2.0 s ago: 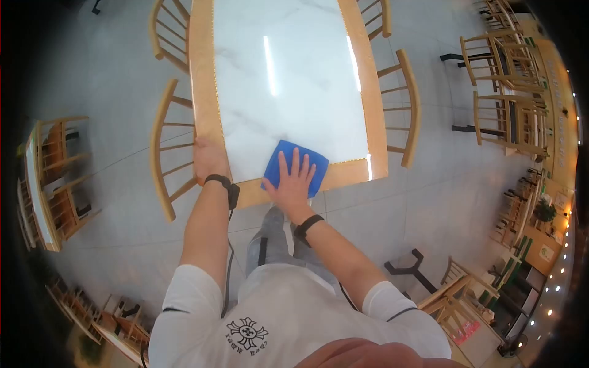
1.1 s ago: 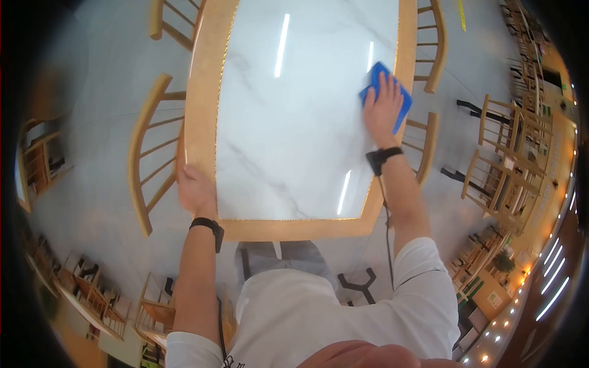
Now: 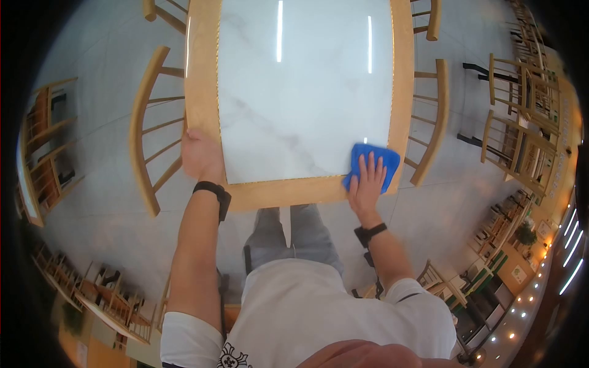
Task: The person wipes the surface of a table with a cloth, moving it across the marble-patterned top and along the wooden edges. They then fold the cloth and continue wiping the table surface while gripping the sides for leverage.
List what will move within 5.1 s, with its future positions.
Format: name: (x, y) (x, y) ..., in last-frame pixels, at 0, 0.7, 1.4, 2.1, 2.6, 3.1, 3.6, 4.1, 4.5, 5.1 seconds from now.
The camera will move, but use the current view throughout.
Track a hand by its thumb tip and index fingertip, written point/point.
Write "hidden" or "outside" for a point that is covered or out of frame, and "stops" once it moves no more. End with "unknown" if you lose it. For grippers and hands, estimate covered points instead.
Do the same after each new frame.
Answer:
blue cleaning cloth: (372, 168) (345, 53) (317, 31) (274, 160) (249, 3) outside (212, 105) (209, 18) outside (231, 67)
right hand: (353, 176)/(361, 156) (326, 59)/(322, 38) (292, 39)/(287, 19) (268, 189)/(249, 170) (232, 19)/outside (217, 5)/outside (208, 131)/(189, 115) (200, 36)/(184, 23) outside (217, 86)/(206, 62)

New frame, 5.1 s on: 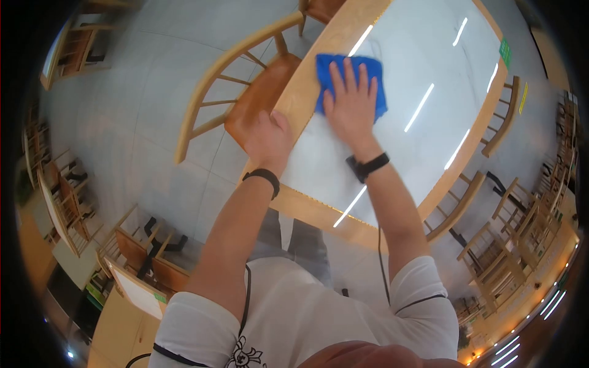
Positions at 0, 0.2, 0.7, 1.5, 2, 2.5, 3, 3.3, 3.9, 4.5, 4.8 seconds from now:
blue cleaning cloth: (351, 87) (328, 151) (321, 195) (372, 33) (309, 94) (268, 193) (352, 227) (367, 199) (414, 53) (374, 179) (369, 231)
left hand: (276, 112)/(270, 120) (275, 110)/(271, 121) (274, 111)/(270, 119) (271, 113)/(270, 122) (265, 110)/(262, 112) (210, 137)/(215, 131) (285, 100)/(278, 111) (286, 100)/(276, 111) (284, 100)/(275, 112) (289, 100)/(276, 110) (289, 99)/(277, 108)
right hand: (328, 93)/(333, 65) (307, 161)/(311, 133) (302, 209)/(302, 187) (351, 30)/(362, 10) (284, 99)/(288, 71) (257, 212)/(244, 194) (333, 234)/(343, 216) (347, 202)/(363, 183) (396, 47)/(408, 30) (355, 179)/(372, 159) (352, 230)/(369, 217)

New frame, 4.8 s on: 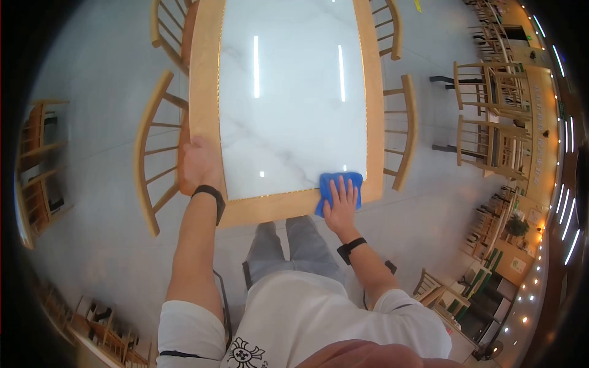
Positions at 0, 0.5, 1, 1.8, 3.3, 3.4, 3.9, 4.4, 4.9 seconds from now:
blue cleaning cloth: (340, 192) (351, 135) (359, 44) (363, 39) (350, 103) (346, 80) (336, 20) (338, 51) (335, 168)
right hand: (325, 202)/(330, 181) (340, 141)/(343, 119) (347, 45)/(354, 31) (357, 39)/(363, 27) (338, 109)/(341, 87) (333, 86)/(336, 65) (321, 17)/(330, 5) (325, 53)/(330, 36) (320, 176)/(326, 154)

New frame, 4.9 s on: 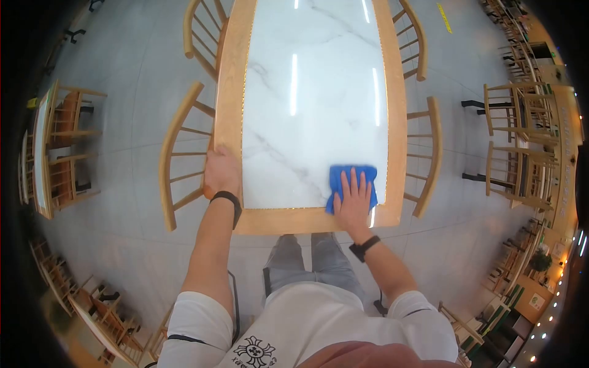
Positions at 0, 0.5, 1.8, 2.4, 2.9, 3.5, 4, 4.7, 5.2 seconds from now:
blue cleaning cloth: (352, 189) (345, 192) (332, 53) (319, 161) (311, 199) (302, 40) (302, 48) (294, 162) (293, 179)
right hand: (336, 195)/(343, 173) (328, 199)/(330, 177) (316, 54)/(320, 37) (301, 170)/(300, 146) (302, 218)/(287, 201) (288, 46)/(283, 30) (285, 52)/(286, 35) (277, 179)/(269, 155) (293, 198)/(269, 186)

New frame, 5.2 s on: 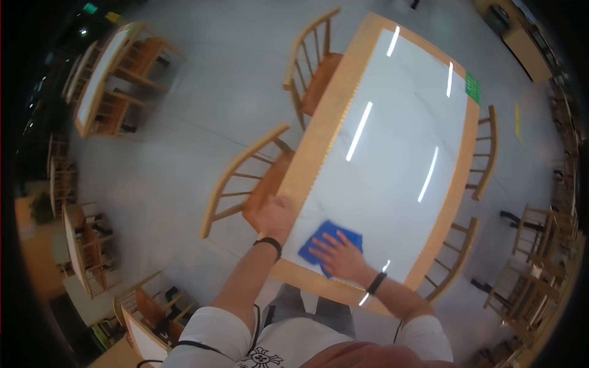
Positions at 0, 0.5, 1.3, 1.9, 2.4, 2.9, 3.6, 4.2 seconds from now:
blue cleaning cloth: (331, 247) (379, 119) (354, 155) (310, 270) (348, 137) (347, 125) (321, 237) (321, 237)
right hand: (325, 266)/(311, 248) (367, 124)/(364, 104) (337, 161)/(339, 139) (303, 288)/(290, 272) (335, 147)/(328, 128) (330, 129)/(331, 109) (399, 238)/(416, 231) (435, 251)/(426, 257)

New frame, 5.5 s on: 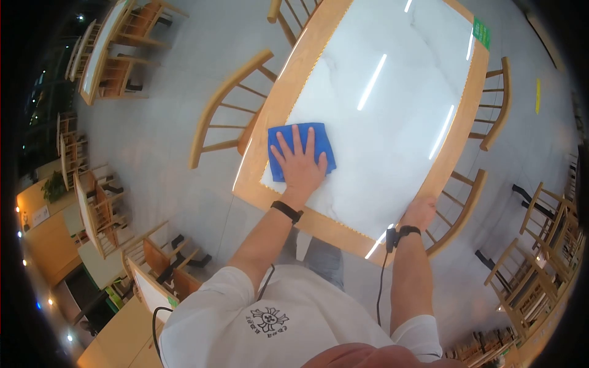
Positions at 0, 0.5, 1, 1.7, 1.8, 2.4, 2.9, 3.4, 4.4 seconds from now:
blue cleaning cloth: (301, 152) (301, 100) (277, 166) (278, 171) (280, 165) (329, 53) (338, 23) (294, 107) (287, 134)
left hand: (322, 155)/(310, 129) (321, 103)/(313, 79) (292, 174)/(286, 149) (295, 178)/(289, 154) (299, 172)/(292, 147) (348, 55)/(345, 34) (354, 23)/(352, 6) (312, 111)/(312, 88) (308, 137)/(303, 112)

